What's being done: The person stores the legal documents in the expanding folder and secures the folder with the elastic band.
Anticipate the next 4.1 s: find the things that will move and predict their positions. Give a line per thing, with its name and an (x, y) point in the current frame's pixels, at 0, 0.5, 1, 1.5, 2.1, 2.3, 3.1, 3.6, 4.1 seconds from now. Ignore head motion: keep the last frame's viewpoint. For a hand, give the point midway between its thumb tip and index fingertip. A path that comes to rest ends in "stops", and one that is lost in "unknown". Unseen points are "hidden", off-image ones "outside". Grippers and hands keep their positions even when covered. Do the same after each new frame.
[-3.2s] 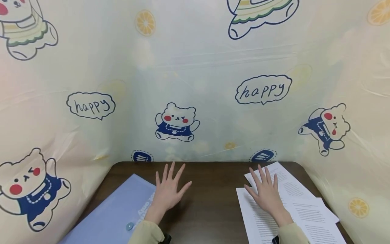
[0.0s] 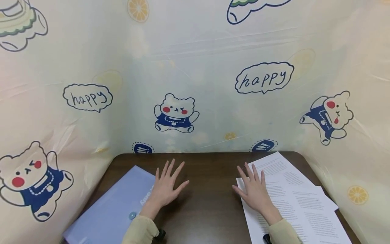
left hand: (180, 172) (165, 175) (139, 174) (128, 181) stops
right hand: (230, 178) (209, 195) (193, 203) (178, 216) (168, 225) (166, 225) outside outside outside

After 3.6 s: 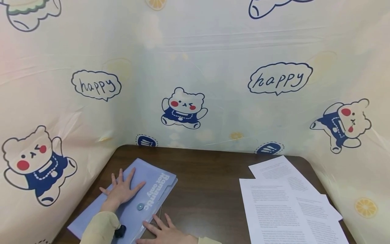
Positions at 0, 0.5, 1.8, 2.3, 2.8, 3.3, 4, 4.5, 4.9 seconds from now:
blue plastic expanding folder: (124, 201) (125, 202) (142, 206) (150, 207) (153, 208) (156, 209) (159, 210) (161, 210) (165, 211)
right hand: outside outside outside (171, 243) outside outside outside outside outside

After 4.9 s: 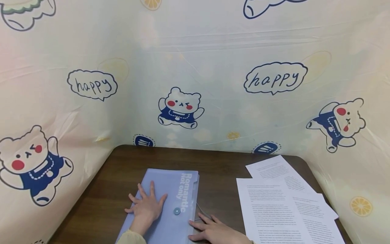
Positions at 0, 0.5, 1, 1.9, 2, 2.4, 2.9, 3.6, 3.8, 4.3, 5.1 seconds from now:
blue plastic expanding folder: (161, 211) (165, 211) (169, 210) stops
left hand: (153, 189) (157, 193) (161, 194) (164, 194) (166, 195) (185, 191) (198, 194) (197, 195) (197, 194) (195, 191) (185, 184)
right hand: outside outside (193, 243) (197, 233) stops

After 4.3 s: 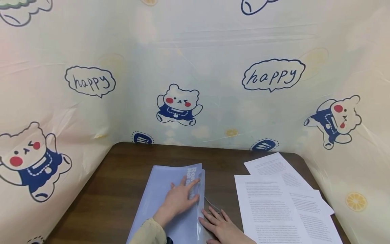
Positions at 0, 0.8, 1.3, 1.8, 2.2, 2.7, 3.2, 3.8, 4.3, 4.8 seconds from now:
left hand: (193, 188) (184, 181) (182, 179) (181, 178) (177, 175) (166, 171) (155, 169) (149, 170) (149, 174) (152, 175)
right hand: (194, 231) (195, 231) (195, 232) (195, 231) (196, 231) (196, 231) (196, 230) (196, 230) (196, 229) (201, 220)

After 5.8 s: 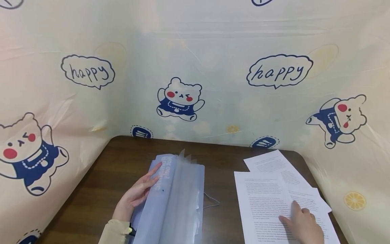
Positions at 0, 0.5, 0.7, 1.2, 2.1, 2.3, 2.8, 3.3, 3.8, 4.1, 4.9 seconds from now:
white printed document: (266, 206) (267, 206) (265, 205) (261, 205) (250, 204) (248, 204) (247, 206) (246, 207) (243, 206) (243, 205) (252, 196)

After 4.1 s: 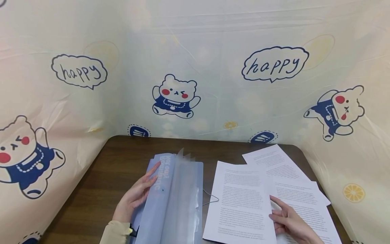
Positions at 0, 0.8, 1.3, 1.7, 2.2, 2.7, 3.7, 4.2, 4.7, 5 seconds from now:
white printed document: (241, 201) (250, 192) (257, 184) (255, 183) (247, 181) (239, 182) (228, 190) (220, 196) (215, 199) (211, 198)

